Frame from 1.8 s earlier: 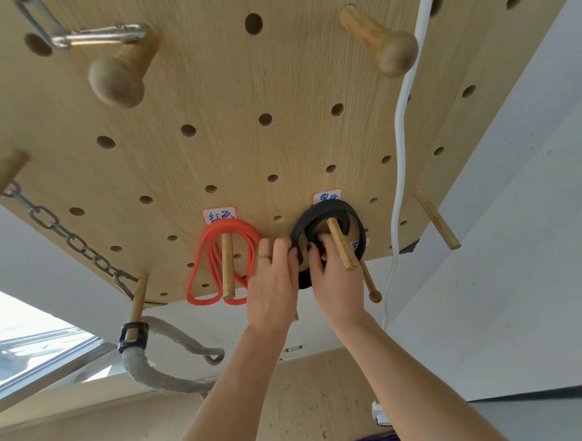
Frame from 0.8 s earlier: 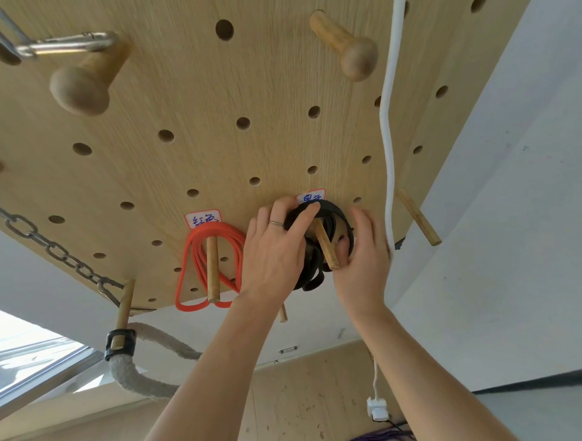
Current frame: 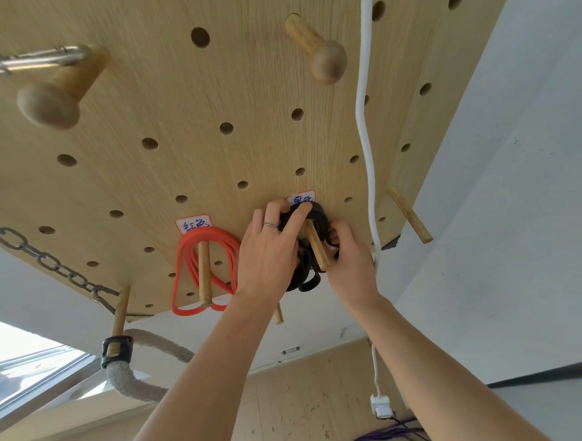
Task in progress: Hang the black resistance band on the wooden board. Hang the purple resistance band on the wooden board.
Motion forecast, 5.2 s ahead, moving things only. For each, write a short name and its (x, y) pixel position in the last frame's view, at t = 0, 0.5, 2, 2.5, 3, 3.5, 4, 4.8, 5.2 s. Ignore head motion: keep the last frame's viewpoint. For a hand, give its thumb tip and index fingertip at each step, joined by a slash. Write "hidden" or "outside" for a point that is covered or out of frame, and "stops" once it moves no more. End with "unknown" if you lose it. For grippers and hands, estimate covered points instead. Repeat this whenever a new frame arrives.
black resistance band: (308, 244) (308, 244) (307, 243) (309, 241) (296, 241) stops
purple resistance band: (388, 433) (388, 433) (388, 433) (388, 433) (388, 433) (388, 433) (388, 433) outside (334, 435)
left hand: (285, 239)/(301, 203) (304, 244)/(298, 206) (287, 240)/(302, 196) (293, 248)/(299, 201) (305, 376)/(312, 357) outside outside outside/(335, 423) (337, 432)/(331, 422)
right hand: (318, 242)/(325, 233) (319, 241)/(329, 231) (313, 257)/(335, 242) (321, 282)/(337, 242) (365, 370)/(359, 340) outside outside (363, 436)/(353, 424) (352, 439)/(346, 425)

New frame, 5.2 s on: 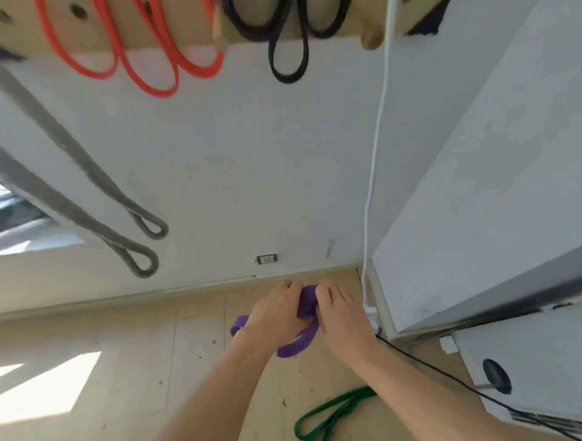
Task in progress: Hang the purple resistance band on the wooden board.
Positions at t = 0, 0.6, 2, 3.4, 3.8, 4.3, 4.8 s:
purple resistance band: (300, 320) outside (356, 53) (378, 35) (370, 34) (373, 21) (369, 22)
left hand: (305, 314)/(297, 302) outside outside outside (357, 3)/outside outside (334, 18)/outside
right hand: (323, 326)/(319, 303) (382, 13)/outside (370, 39)/outside (372, 37)/(382, 3) (388, 24)/outside (380, 10)/outside outside

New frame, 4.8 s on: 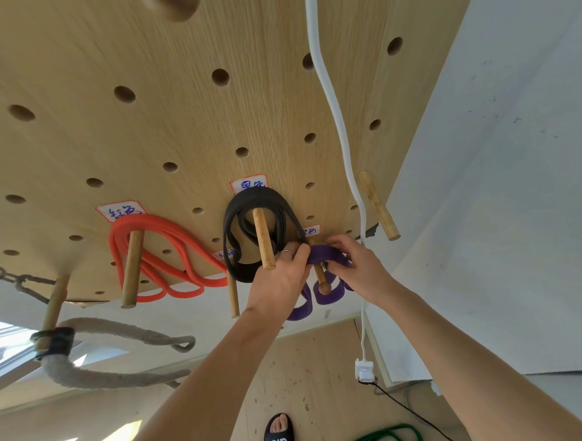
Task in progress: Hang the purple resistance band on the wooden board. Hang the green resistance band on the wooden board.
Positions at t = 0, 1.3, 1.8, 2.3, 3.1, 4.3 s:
green resistance band: (391, 433) (391, 433) (391, 433) (391, 433) outside outside
left hand: (301, 267)/(302, 252) (313, 257)/(306, 243) (320, 375)/(315, 361) outside/(328, 422) outside/(317, 423) outside
right hand: (325, 261)/(322, 245) (329, 260)/(326, 245) (344, 367)/(336, 345) outside/(352, 423) (339, 438)/(327, 423) outside

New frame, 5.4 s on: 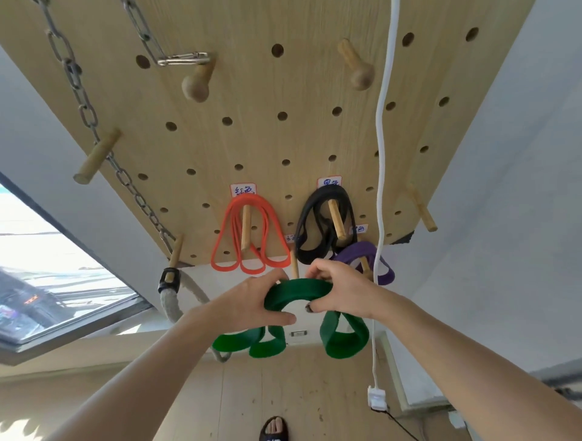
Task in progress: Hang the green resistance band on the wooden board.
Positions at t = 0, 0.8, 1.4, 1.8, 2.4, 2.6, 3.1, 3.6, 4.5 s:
green resistance band: (296, 311) (290, 283) (294, 277) (296, 277) (295, 271) (292, 274) stops
left hand: (294, 314)/(288, 296) (281, 276)/(283, 267) (292, 274)/(291, 260) (292, 272)/(292, 260) (293, 263)/(289, 252) (293, 266)/(290, 254) stops
right hand: (306, 307)/(305, 283) (302, 277)/(298, 260) (297, 279)/(298, 261) (300, 272)/(299, 256) (302, 268)/(306, 253) (304, 272)/(308, 264) (290, 276)/(300, 262) (285, 285)/(304, 269) (302, 282)/(302, 271)

